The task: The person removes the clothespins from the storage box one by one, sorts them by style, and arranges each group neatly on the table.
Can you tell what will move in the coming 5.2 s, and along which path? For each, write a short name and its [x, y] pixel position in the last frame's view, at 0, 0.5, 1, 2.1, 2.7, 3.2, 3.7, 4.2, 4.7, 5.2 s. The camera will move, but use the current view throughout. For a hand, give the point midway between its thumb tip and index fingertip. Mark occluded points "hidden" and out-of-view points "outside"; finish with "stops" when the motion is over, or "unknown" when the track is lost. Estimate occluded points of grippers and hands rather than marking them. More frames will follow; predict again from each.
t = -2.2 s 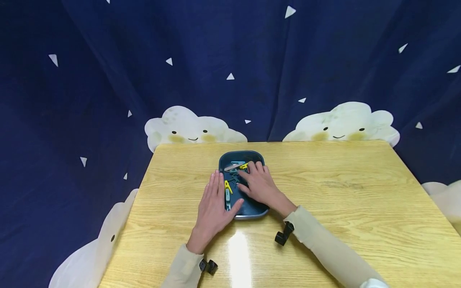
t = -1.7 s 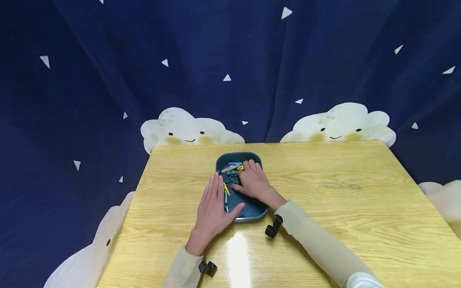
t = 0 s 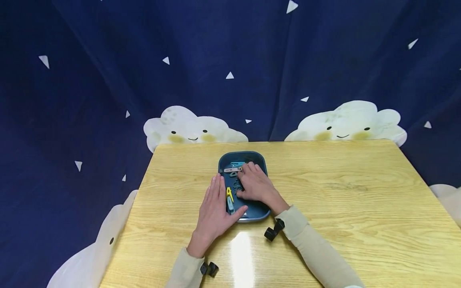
dark green plastic clip: [238, 184] [237, 185] [238, 184] [237, 180] [241, 174] [257, 163] [274, 160] [280, 163] stops
right hand: [240, 185] [239, 185] [240, 185] [240, 179] [245, 176] [260, 166] [276, 163] [282, 166] stops

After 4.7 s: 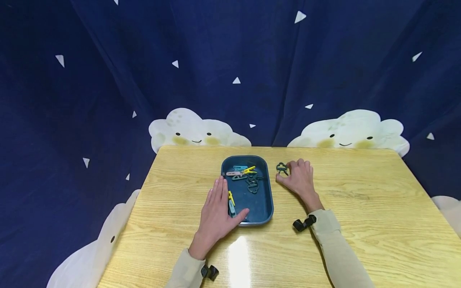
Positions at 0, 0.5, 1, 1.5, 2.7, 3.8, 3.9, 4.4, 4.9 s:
dark green plastic clip: [253, 187] [253, 187] [253, 187] [253, 187] [248, 192] [245, 193] stops
right hand: [284, 171] [284, 171] [280, 168] [272, 170] [250, 196] stops

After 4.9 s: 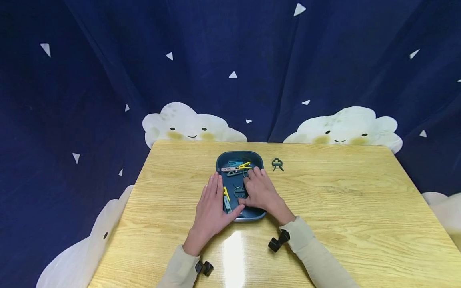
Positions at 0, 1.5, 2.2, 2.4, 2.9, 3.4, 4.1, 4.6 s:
dark green plastic clip: [240, 190] [266, 168] [280, 166] [284, 165] [289, 165] stops
right hand: [245, 192] [269, 168] [284, 165] [288, 165] [292, 165] stops

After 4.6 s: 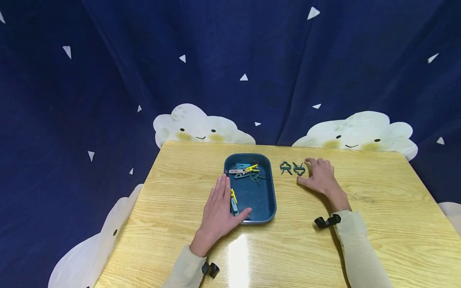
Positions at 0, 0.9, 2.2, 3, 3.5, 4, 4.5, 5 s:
dark green plastic clip: [256, 178] [256, 178] hidden [248, 192] [246, 194] stops
right hand: [303, 169] [280, 170] [256, 185] [252, 192] [251, 199] stops

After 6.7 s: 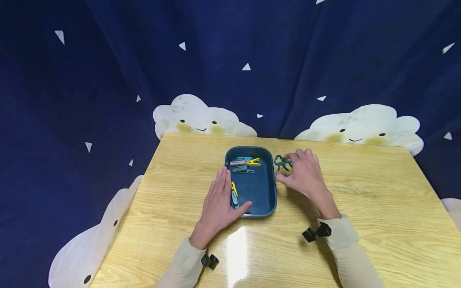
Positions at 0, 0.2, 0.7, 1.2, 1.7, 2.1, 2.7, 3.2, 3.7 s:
dark green plastic clip: [281, 163] [291, 161] [313, 161] stops
right hand: [284, 166] [294, 164] [315, 164] [317, 165] [316, 163] [303, 161] [268, 173] [236, 202] [242, 202]

